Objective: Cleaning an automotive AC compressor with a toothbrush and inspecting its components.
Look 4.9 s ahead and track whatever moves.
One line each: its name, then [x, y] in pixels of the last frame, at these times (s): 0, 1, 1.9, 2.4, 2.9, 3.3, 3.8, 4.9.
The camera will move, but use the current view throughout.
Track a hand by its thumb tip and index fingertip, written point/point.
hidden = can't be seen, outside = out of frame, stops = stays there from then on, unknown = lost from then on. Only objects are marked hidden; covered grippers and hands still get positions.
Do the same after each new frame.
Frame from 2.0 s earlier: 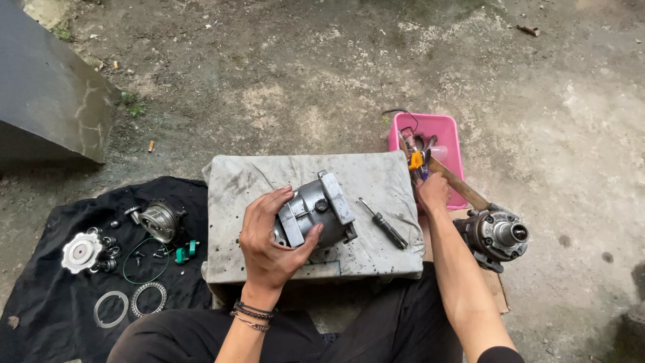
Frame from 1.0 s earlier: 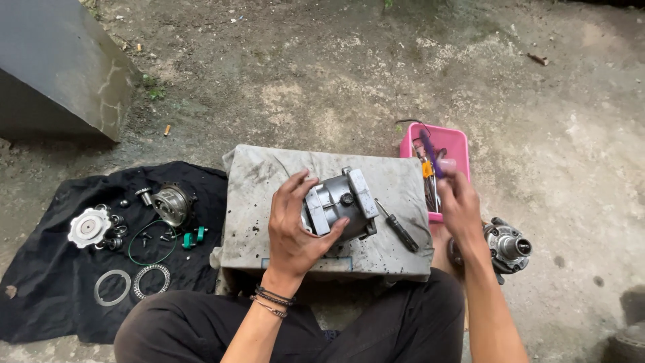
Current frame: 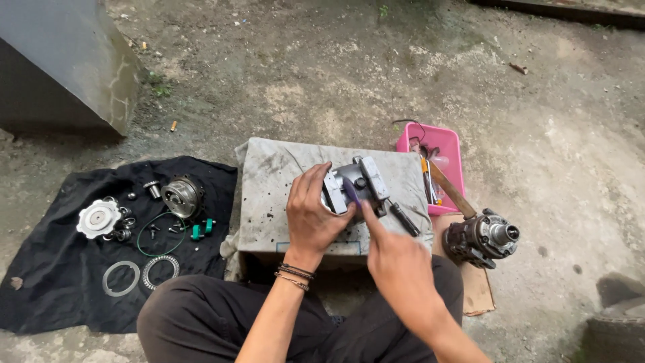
purple toothbrush: [357, 200] [370, 204] [359, 216] [355, 196] [349, 197] [351, 187] [345, 194] [363, 201]
left hand: [354, 200]/[328, 164] [360, 201]/[331, 163] [367, 209]/[328, 157] [364, 205]/[329, 159] [362, 206]/[328, 158] [358, 212]/[328, 158] [359, 203]/[327, 158] [371, 207]/[328, 159]
right hand: [376, 237]/[369, 202] [387, 237]/[381, 208] [373, 248]/[362, 225] [365, 225]/[358, 200] [365, 222]/[356, 204] [367, 214]/[357, 191] [370, 232]/[352, 199] [382, 233]/[375, 205]

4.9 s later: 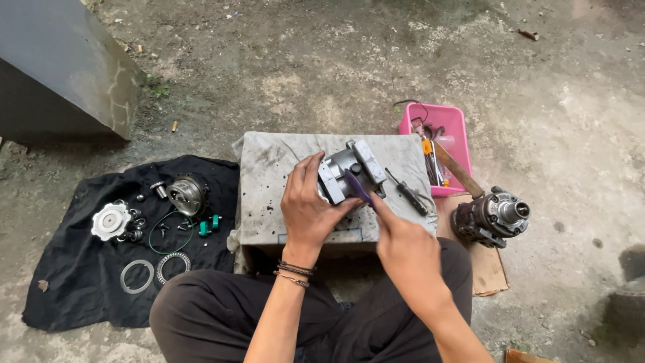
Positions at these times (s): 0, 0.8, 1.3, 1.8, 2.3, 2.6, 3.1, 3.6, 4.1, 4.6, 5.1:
purple toothbrush: [363, 193] [368, 195] [379, 204] [380, 203] [372, 194] [362, 199] [368, 186] [402, 223] [407, 227] [403, 224] [397, 196]
right hand: [384, 224]/[376, 196] [380, 218]/[373, 199] [383, 221]/[383, 226] [387, 214]/[384, 235] [376, 208]/[378, 232] [367, 217]/[366, 248] [371, 195]/[371, 224] [403, 238]/[400, 257] [412, 241]/[408, 261] [416, 234]/[415, 259] [408, 199]/[405, 204]

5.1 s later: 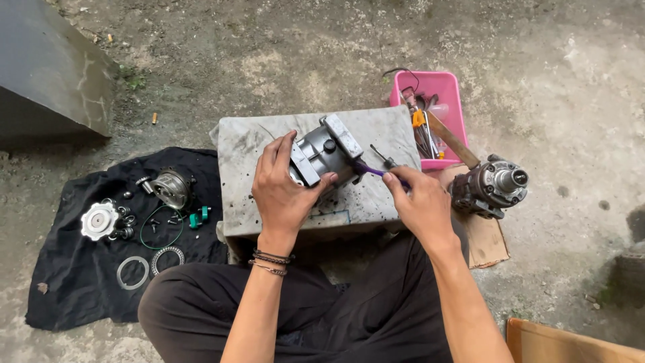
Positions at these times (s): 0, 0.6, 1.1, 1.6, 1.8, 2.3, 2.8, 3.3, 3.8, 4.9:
purple toothbrush: [379, 173] [370, 205] [364, 191] [364, 182] [370, 193] [368, 174] [381, 182] [375, 183] [362, 179] [347, 161]
right hand: [390, 176]/[388, 181] [376, 213]/[377, 227] [368, 198]/[367, 215] [368, 190]/[371, 212] [376, 199]/[381, 220] [372, 177]/[381, 199] [387, 191]/[397, 216] [380, 188]/[392, 214] [365, 188]/[368, 216] [351, 169]/[355, 198]

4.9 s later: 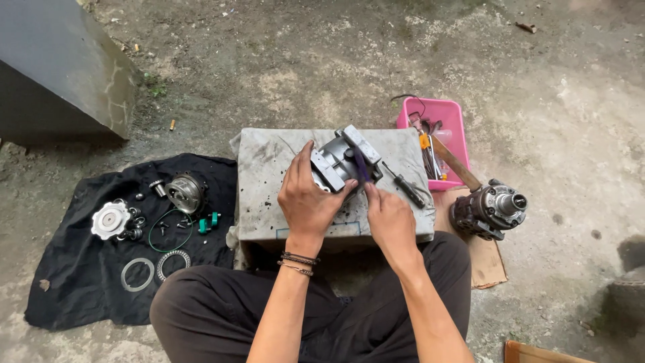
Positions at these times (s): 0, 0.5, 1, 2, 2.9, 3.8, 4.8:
purple toothbrush: [365, 174] [372, 185] [357, 173] [358, 156] [358, 171] [354, 173] [352, 174]
left hand: [358, 183]/[313, 143] [357, 181]/[317, 144] [355, 184]/[320, 146] [356, 185]/[319, 145] [357, 184]/[320, 144] [354, 197]/[318, 144] [356, 196]/[321, 144]
right hand: [369, 182]/[370, 210] [375, 195]/[375, 227] [365, 183]/[373, 216] [368, 164]/[378, 190] [366, 180]/[374, 203] [365, 185]/[372, 209] [361, 183]/[368, 206]

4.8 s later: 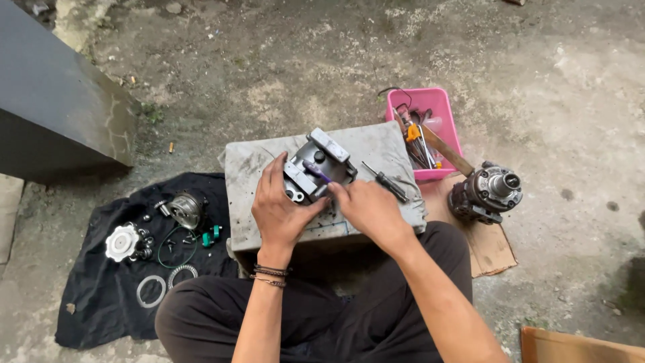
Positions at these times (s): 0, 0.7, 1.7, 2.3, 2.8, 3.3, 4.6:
purple toothbrush: [326, 178] [359, 192] [335, 202] [348, 177] [361, 183] [395, 174] [356, 181]
left hand: [331, 200]/[289, 154] [331, 201]/[285, 152] [326, 216]/[292, 149] stops
right hand: [334, 187]/[348, 208] [367, 203]/[375, 227] [342, 209]/[349, 233] [353, 186]/[361, 209] [363, 189]/[372, 208] [399, 183]/[400, 204] [354, 190]/[359, 214]

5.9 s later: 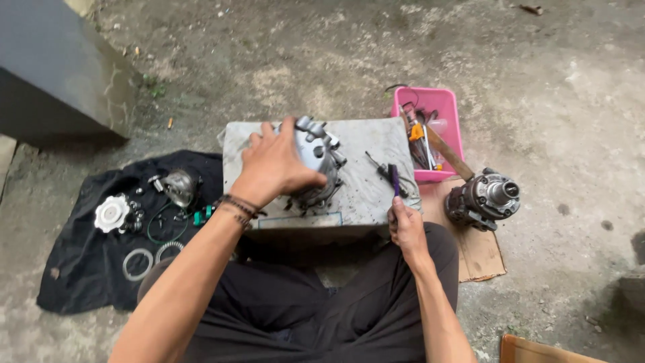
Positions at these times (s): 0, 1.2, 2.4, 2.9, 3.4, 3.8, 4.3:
silver AC compressor housing: [310, 163] [326, 162] stops
purple toothbrush: [396, 188] [338, 214] [319, 216] [329, 206] [339, 210] [342, 205] [342, 203]
left hand: [328, 184]/[293, 123] [353, 168]/[326, 129] stops
right hand: [398, 198]/[392, 222] [354, 218]/[360, 222] [325, 225]/[338, 240] [332, 210]/[349, 222] [346, 214]/[361, 224] [352, 210]/[366, 219] [346, 207]/[362, 214]

